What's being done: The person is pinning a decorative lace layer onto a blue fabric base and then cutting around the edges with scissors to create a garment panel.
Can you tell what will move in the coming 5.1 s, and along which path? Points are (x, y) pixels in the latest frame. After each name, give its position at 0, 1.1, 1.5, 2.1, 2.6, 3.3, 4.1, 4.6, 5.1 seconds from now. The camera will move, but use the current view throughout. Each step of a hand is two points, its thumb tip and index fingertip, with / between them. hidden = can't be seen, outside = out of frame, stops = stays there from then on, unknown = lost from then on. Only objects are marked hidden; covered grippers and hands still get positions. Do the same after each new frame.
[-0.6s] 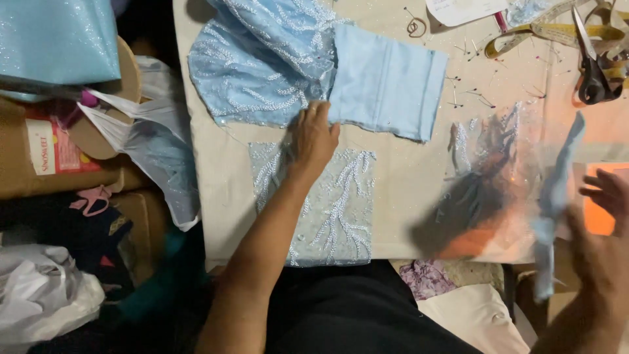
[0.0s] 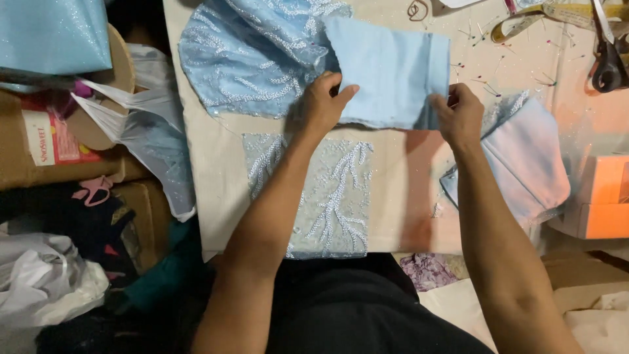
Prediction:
light blue satin panel: (388, 76) (303, 199) (302, 198) (301, 184) stops
left hand: (354, 92)/(339, 100) (260, 209)/(257, 213) (263, 207)/(261, 208) (258, 191)/(256, 193) stops
right hand: (434, 99)/(445, 97) (349, 219)/(359, 220) (349, 210)/(359, 215) (352, 195)/(361, 197) stops

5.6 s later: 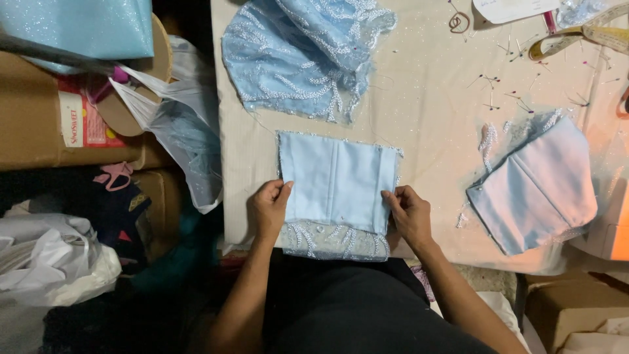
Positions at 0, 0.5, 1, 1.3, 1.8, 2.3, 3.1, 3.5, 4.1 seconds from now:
left hand: (290, 185)/(288, 188) (291, 185)/(289, 187) (292, 185)/(289, 186) (289, 184)/(287, 187) (289, 186)/(284, 188) (289, 187)/(282, 187) (287, 187)/(281, 187) (285, 149)/(272, 125) (293, 147)/(288, 142)
right hand: (385, 193)/(391, 200) (387, 192)/(393, 198) (385, 191)/(394, 198) (386, 191)/(390, 198) (385, 192)/(391, 199) (382, 195)/(392, 199) (383, 196)/(392, 200) (384, 160)/(395, 146) (384, 156)/(380, 149)

